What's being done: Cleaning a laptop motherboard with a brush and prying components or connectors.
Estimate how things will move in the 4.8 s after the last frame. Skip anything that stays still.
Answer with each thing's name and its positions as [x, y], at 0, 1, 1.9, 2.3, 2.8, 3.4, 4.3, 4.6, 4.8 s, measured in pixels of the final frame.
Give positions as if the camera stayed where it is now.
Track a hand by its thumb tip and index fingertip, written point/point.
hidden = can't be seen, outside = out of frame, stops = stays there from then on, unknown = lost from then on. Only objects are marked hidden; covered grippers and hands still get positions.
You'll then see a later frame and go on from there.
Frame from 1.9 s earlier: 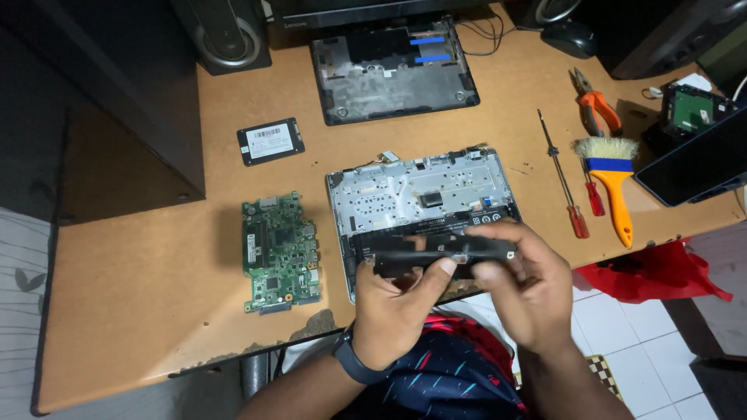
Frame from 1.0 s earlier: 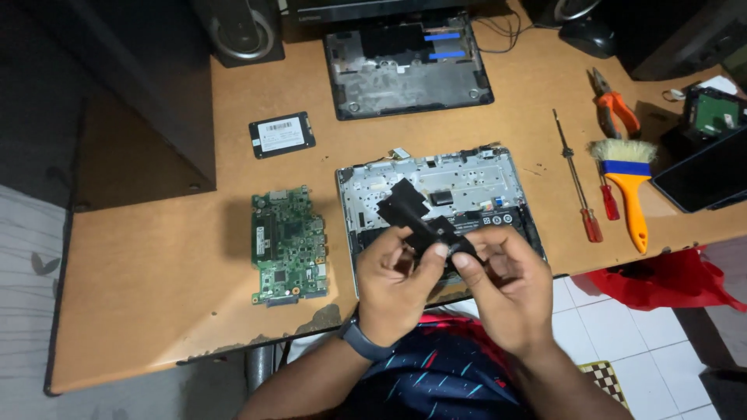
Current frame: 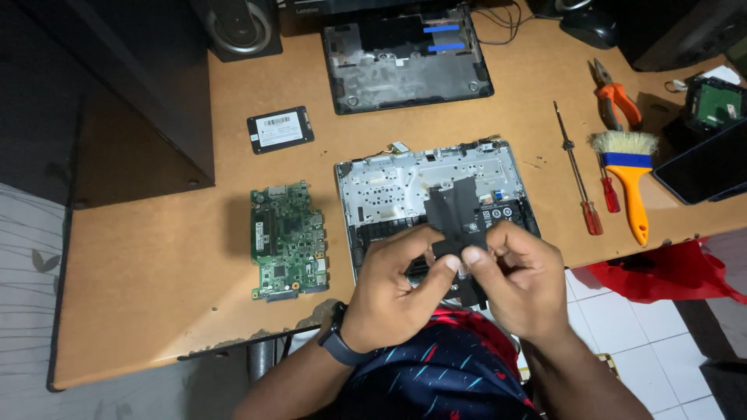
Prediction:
black and silver heatsink plate with copper pipe: [458, 237] [445, 231] [452, 249] [464, 283] [462, 263] [449, 254] [454, 246] [457, 250] [458, 254]
left hand: [454, 256]/[458, 252] [448, 258]/[447, 252] [456, 264]/[460, 267] [474, 302]/[451, 284] [470, 285]/[449, 279] [461, 266]/[453, 264] [441, 256]/[422, 195] [444, 269]/[445, 231] [446, 272]/[449, 232]
right hand: [469, 250]/[488, 272] [458, 275]/[467, 263] [484, 277]/[475, 257] [513, 285]/[507, 257] [492, 270]/[507, 251] [508, 237]/[501, 222] [492, 273]/[500, 260] [497, 291]/[505, 267] [501, 292]/[507, 268]

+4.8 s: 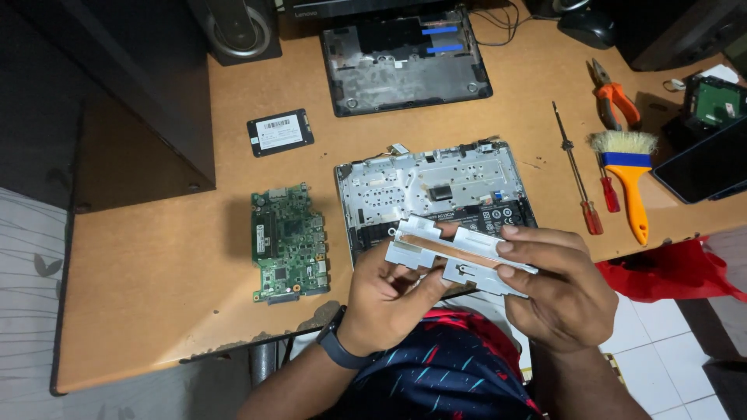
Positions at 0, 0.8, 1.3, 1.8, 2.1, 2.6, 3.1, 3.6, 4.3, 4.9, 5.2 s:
black and silver heatsink plate with copper pipe: [458, 255] [445, 274] [445, 265] [447, 264] [447, 262] [439, 264] [430, 272] [435, 281] [441, 304] [454, 316] [458, 320]
left hand: [446, 274]/[448, 234] [436, 276]/[434, 269] [428, 267]/[430, 270] [429, 268]/[430, 269] [417, 260]/[426, 262] [437, 266]/[427, 258] [429, 266]/[417, 275] [430, 278]/[425, 282] [450, 310]/[450, 294] [462, 314]/[468, 301] [461, 314]/[466, 305]
right hand: [501, 293]/[507, 269] [478, 274]/[467, 266] [496, 255]/[481, 231] [477, 260]/[481, 234] [471, 267]/[481, 232] [471, 260]/[468, 241] [477, 277]/[466, 251] [460, 284]/[464, 254] [464, 306]/[473, 276] [477, 306]/[480, 268] [474, 315]/[473, 267]

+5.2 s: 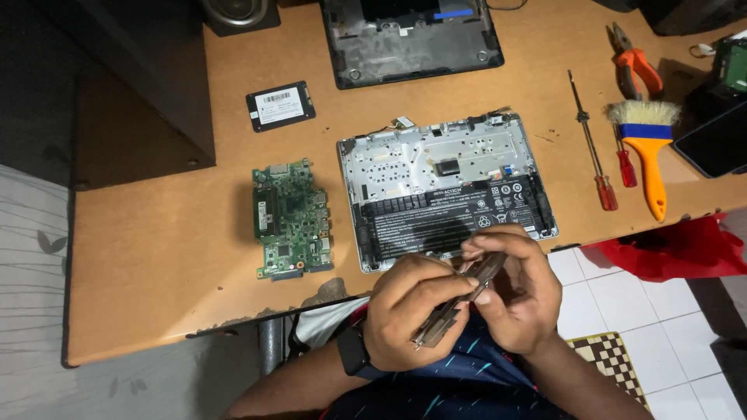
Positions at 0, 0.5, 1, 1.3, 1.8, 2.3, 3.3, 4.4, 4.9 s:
black and silver heatsink plate with copper pipe: [462, 297] [458, 297] [451, 280] [452, 281] [453, 281] [455, 277] [451, 262] [468, 239] [455, 254]
left hand: [466, 290]/[471, 282] [466, 292]/[468, 280] [458, 282]/[456, 266] [459, 283]/[459, 266] [460, 282]/[461, 268] [460, 280]/[459, 265] [461, 273]/[452, 256] [403, 237]/[406, 223] [297, 221]/[311, 243]
right hand: [479, 292]/[479, 243] [478, 287]/[478, 249] [473, 277]/[475, 238] [478, 276]/[475, 235] [470, 272]/[472, 241] [498, 271]/[480, 230] [481, 271]/[472, 254] [521, 249]/[521, 233] [508, 250]/[503, 234]

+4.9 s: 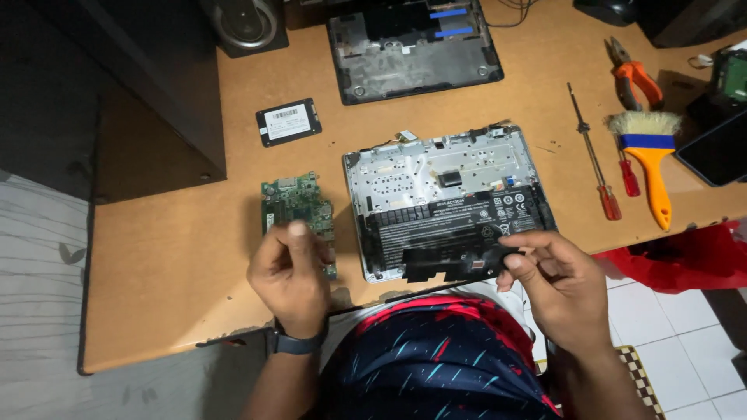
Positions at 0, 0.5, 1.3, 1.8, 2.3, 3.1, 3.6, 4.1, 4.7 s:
black and silver heatsink plate with copper pipe: [458, 261] [553, 205] [618, 198] [597, 198] [612, 168] [579, 139] [552, 166] [550, 194] [557, 153]
green laptop motherboard: [296, 220] [296, 220] [296, 220] [296, 220] [304, 235] [313, 253] [293, 218] [281, 159] [446, 208]
left hand: [303, 229]/[317, 251] [153, 247]/[135, 265] [156, 267]/[85, 285] [268, 235]/[253, 206] [323, 313]/[307, 249] [322, 324]/[313, 303] [253, 264]/[245, 260] [278, 250]/[262, 238] [406, 254]/[390, 244]
right hand: [510, 257]/[504, 241] [600, 219]/[610, 214] [671, 207]/[659, 194] [667, 211]/[666, 220] [652, 209]/[649, 196] [595, 210]/[596, 179] [583, 210]/[589, 200] [628, 216]/[614, 211] [573, 207]/[582, 202]

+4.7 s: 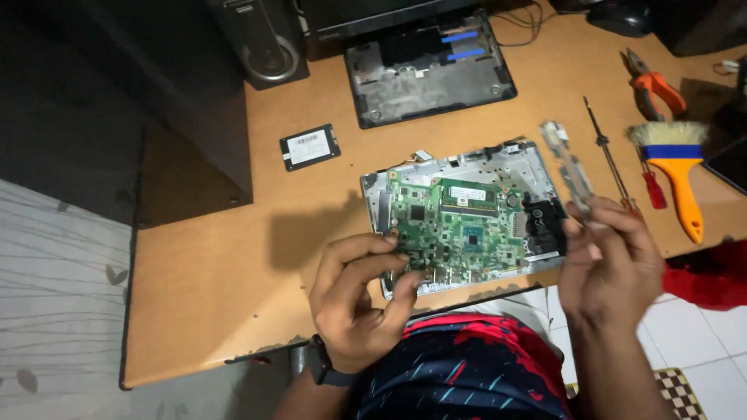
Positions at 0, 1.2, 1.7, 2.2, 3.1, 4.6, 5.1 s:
black and silver heatsink plate with copper pipe: [568, 169] [579, 154] [599, 185] [477, 255] [486, 243] [468, 249] [466, 252]
green laptop motherboard: [453, 228] [503, 248] [479, 236] [468, 236] [460, 235] stops
left hand: [417, 272]/[401, 263] [436, 275]/[433, 284] [424, 264]/[421, 281] [443, 282]/[432, 295] [437, 276]/[428, 258] [428, 267]/[422, 274] [432, 266]/[418, 284]
right hand: [589, 222]/[597, 217] [613, 228]/[625, 221] [639, 250]/[655, 254] [544, 264]/[545, 260] [545, 255]/[551, 247] [515, 267]/[527, 235] [509, 273]/[510, 230]

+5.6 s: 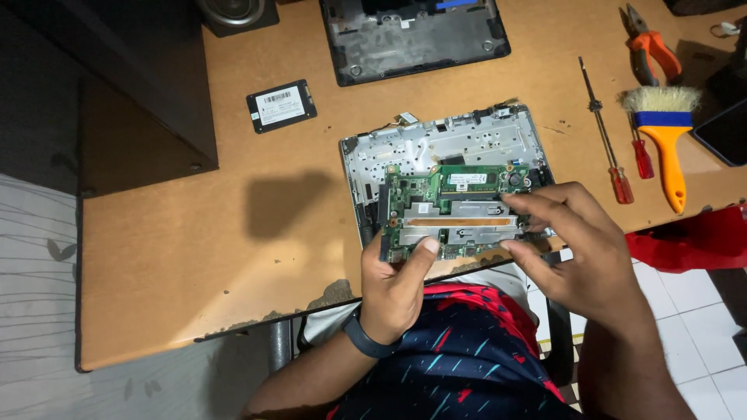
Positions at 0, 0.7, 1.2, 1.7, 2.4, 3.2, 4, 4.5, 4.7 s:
black and silver heatsink plate with copper pipe: [460, 223] [448, 227] [441, 226] [438, 226] [436, 224] [433, 226] [432, 229] [438, 226] [439, 227]
right hand: [506, 245]/[509, 198] [494, 250]/[503, 204] [489, 245]/[500, 211] [487, 241]/[493, 212] [485, 230]/[493, 214] [482, 238]/[491, 219] [490, 230]/[499, 215] [491, 238]/[500, 218] [488, 232]/[494, 209]

